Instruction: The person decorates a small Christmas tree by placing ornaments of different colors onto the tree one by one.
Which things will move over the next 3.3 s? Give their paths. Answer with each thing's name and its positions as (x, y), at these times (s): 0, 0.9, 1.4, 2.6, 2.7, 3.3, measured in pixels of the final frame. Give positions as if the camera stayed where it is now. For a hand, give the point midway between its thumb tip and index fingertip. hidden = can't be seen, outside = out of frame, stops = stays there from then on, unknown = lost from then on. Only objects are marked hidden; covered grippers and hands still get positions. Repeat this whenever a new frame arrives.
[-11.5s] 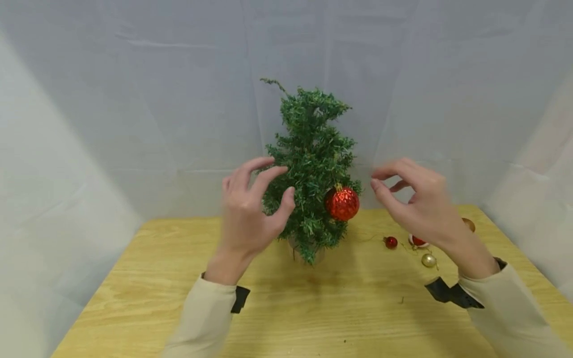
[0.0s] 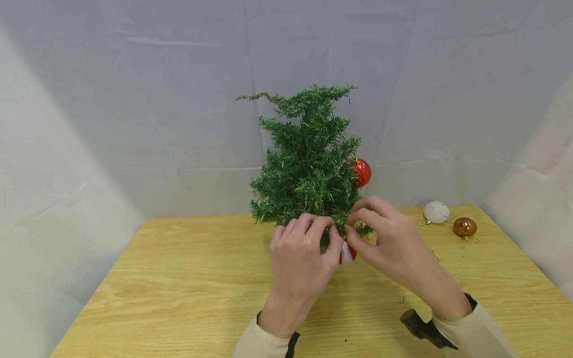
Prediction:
left hand: (324, 224) (318, 228) (288, 225) (272, 208) (272, 208) (267, 208)
right hand: (339, 229) (344, 228) (372, 222) (436, 211) (441, 211) (462, 218)

